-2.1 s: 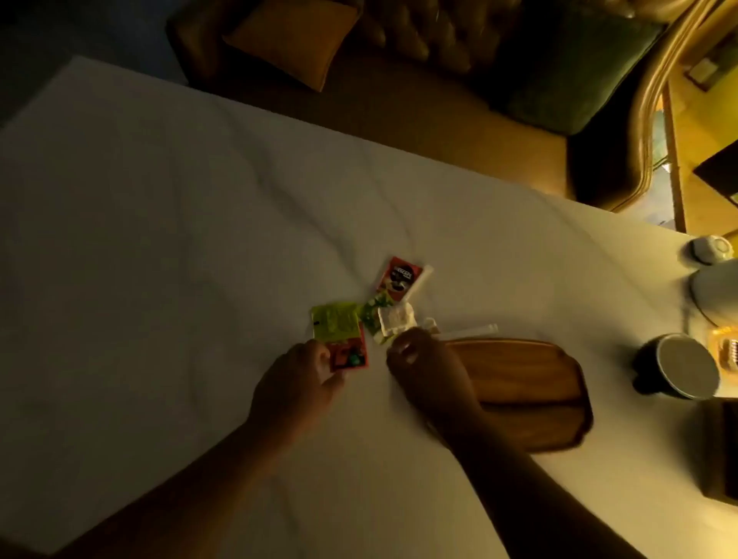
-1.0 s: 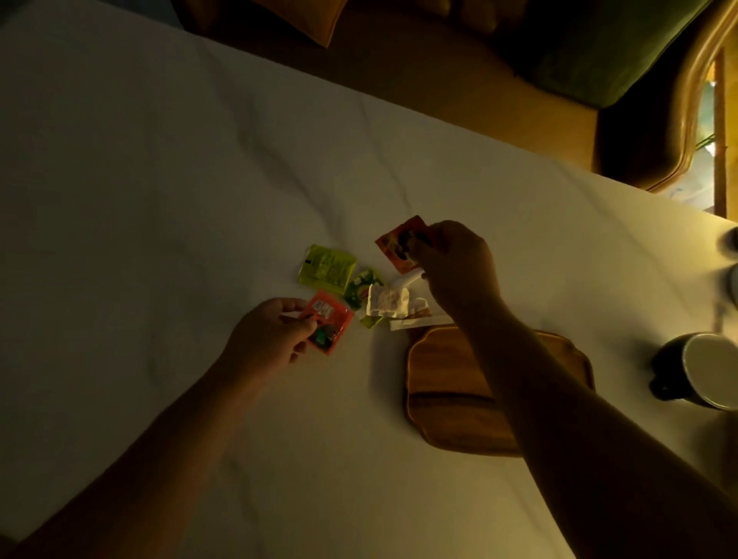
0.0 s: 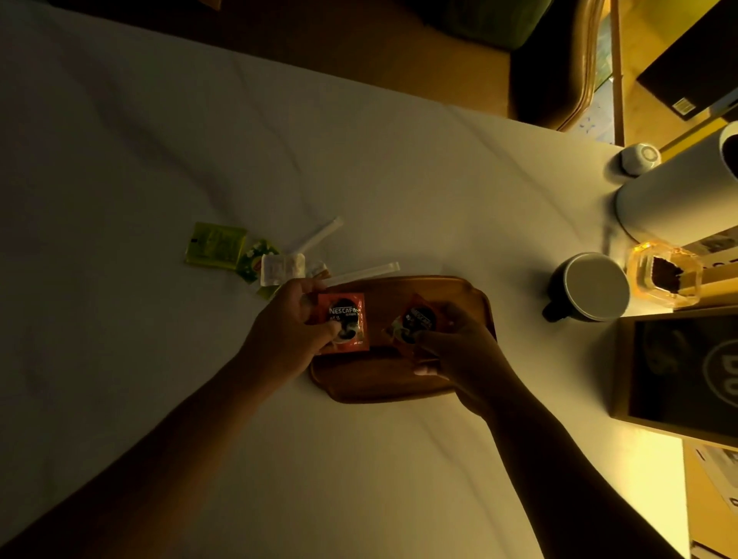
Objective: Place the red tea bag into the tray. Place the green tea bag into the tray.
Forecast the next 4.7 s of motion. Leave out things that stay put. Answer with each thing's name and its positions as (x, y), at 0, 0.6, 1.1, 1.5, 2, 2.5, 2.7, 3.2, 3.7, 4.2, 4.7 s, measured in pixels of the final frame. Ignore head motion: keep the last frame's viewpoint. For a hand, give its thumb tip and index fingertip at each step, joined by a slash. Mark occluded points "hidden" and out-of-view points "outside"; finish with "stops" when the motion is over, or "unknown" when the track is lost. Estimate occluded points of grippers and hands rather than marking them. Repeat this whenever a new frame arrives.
red Nescafe sachet: (344, 322) (344, 323) (350, 310) (348, 309) (350, 308) (349, 305) (346, 313) stops
red Nescafe sachet: (416, 325) (388, 325) (385, 307) stops
green Lipton tea bag: (216, 246) (216, 246) (216, 246) (216, 246) (216, 246) (216, 246) (216, 246) (224, 249) (199, 260) (277, 307) (349, 375)
green Lipton tea bag: (257, 262) (257, 262) (257, 262) (257, 262) (257, 262) (257, 262) (257, 262) (254, 265) (247, 218) (375, 289) (420, 365)
left hand: (339, 325)/(332, 297) (344, 337)/(323, 314) (356, 353)/(354, 319) (357, 357)/(355, 318) (359, 356)/(356, 313) (358, 354)/(357, 316) (294, 308)/(289, 279) (217, 272)/(208, 238) (186, 252)/(185, 269) (282, 313)/(276, 288) (351, 371)/(348, 360)
right hand: (412, 334)/(421, 309) (393, 347)/(396, 307) (385, 361)/(377, 317) (385, 356)/(380, 313) (382, 352)/(381, 309) (382, 347)/(379, 306) (344, 310)/(348, 283) (242, 266)/(276, 239) (268, 214)/(269, 193) (397, 293)/(395, 279) (437, 347)/(430, 349)

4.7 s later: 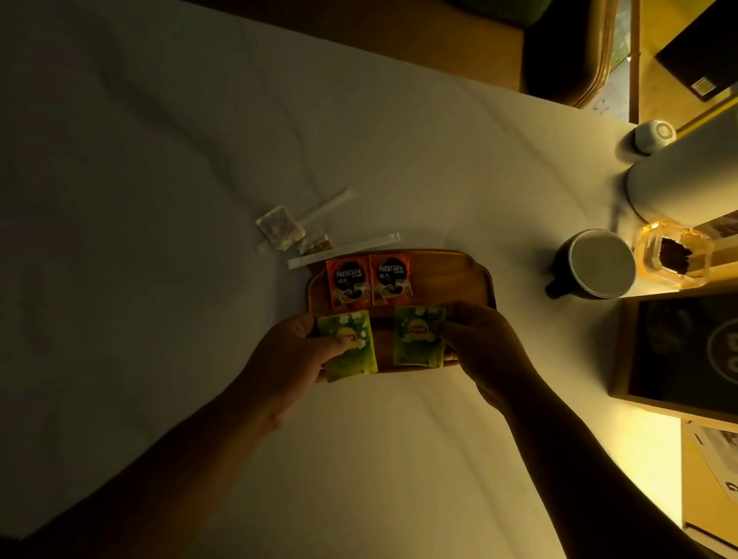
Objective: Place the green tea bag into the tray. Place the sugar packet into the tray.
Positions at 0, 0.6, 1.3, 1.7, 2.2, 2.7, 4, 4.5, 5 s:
green Lipton tea bag: (419, 337) (400, 336) stops
clear brown sugar packet: (280, 227) (280, 227) (280, 227) (280, 227) (280, 227) (277, 225) (369, 272) (439, 289) (473, 312)
clear brown sugar packet: (315, 243) (315, 243) (315, 243) (315, 243) (315, 243) (306, 242) (429, 276) stops
left hand: (350, 338)/(347, 329) (356, 328)/(328, 307) (364, 370)/(359, 342) (366, 368)/(360, 340) (285, 262)/(270, 244) (278, 225)/(257, 220) (365, 266)/(364, 266) (425, 304)/(419, 297) (457, 290)/(449, 301)
right hand: (436, 319)/(430, 320) (417, 319)/(419, 303) (400, 371)/(394, 337) (397, 372)/(393, 339) (322, 260)/(332, 250) (301, 242)/(322, 228) (430, 266)/(441, 260) (450, 282)/(437, 297) (467, 319)/(463, 313)

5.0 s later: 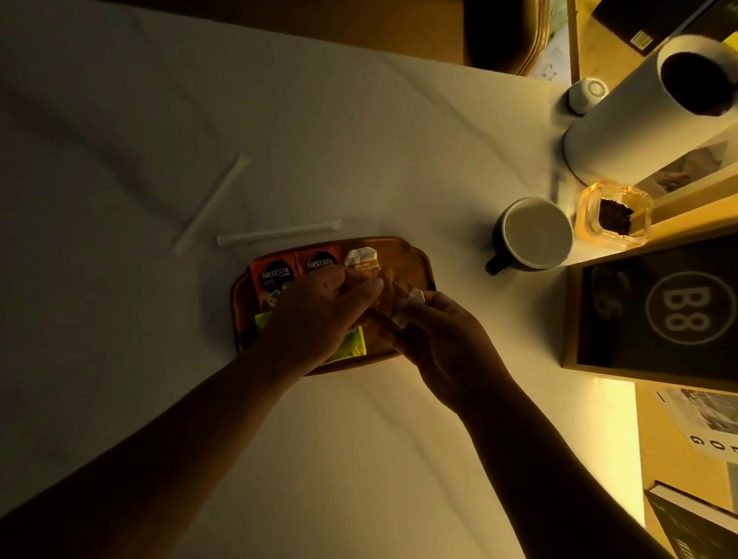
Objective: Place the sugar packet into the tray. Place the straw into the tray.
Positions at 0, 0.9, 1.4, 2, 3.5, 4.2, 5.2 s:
clear brown sugar packet: (401, 300) (389, 326) (379, 312) (474, 457) stops
paper-wrapped straw: (210, 205) (210, 205) (210, 205) (207, 194) (399, 294) (398, 290) (481, 483)
paper-wrapped straw: (279, 233) (279, 233) (279, 233) (292, 232) (413, 288) (405, 288) (483, 496)
left hand: (376, 279)/(371, 291) (381, 367)/(372, 338) (378, 381)/(374, 331) (206, 207)/(196, 199) (405, 292)/(393, 301) (399, 310)/(392, 289) (233, 309)/(228, 315)
right hand: (397, 308)/(394, 302) (393, 302)/(386, 295) (401, 363)/(380, 333) (298, 226)/(293, 223) (423, 298)/(413, 287) (417, 325)/(408, 297) (436, 281)/(425, 276)

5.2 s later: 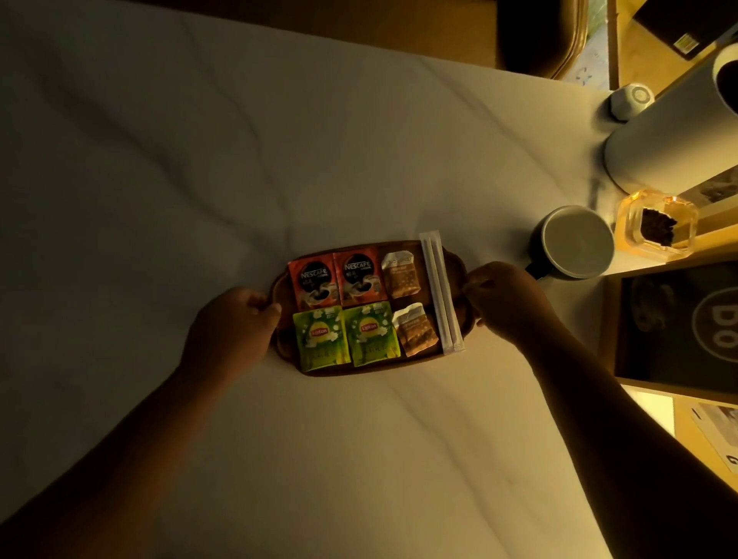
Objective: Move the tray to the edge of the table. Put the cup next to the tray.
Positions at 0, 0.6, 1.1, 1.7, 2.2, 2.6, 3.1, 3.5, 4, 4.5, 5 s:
wooden tray: (372, 308) (411, 330) (525, 416) (553, 449) (548, 442) (542, 440) stops
dark cup with white interior: (572, 243) (572, 243) (572, 243) (572, 243) (572, 243) (572, 243) (572, 243) (575, 245) (632, 405) outside outside
left hand: (274, 307)/(267, 312) (343, 239)/(343, 226) (522, 304)/(523, 289) (565, 333)/(569, 324) (559, 331)/(565, 318) (560, 352)/(558, 327) (394, 366)/(397, 317) (389, 367)/(398, 313) (386, 371)/(394, 319) (391, 377)/(394, 323) (390, 376)/(395, 323)
right hand: (471, 287)/(460, 282) (493, 405)/(491, 405) (556, 526)/(544, 532) (555, 553)/(542, 558) (550, 543)/(536, 550) (573, 547)/(553, 557) (536, 306)/(530, 300) (535, 261)/(522, 262) (567, 416)/(575, 413) outside outside

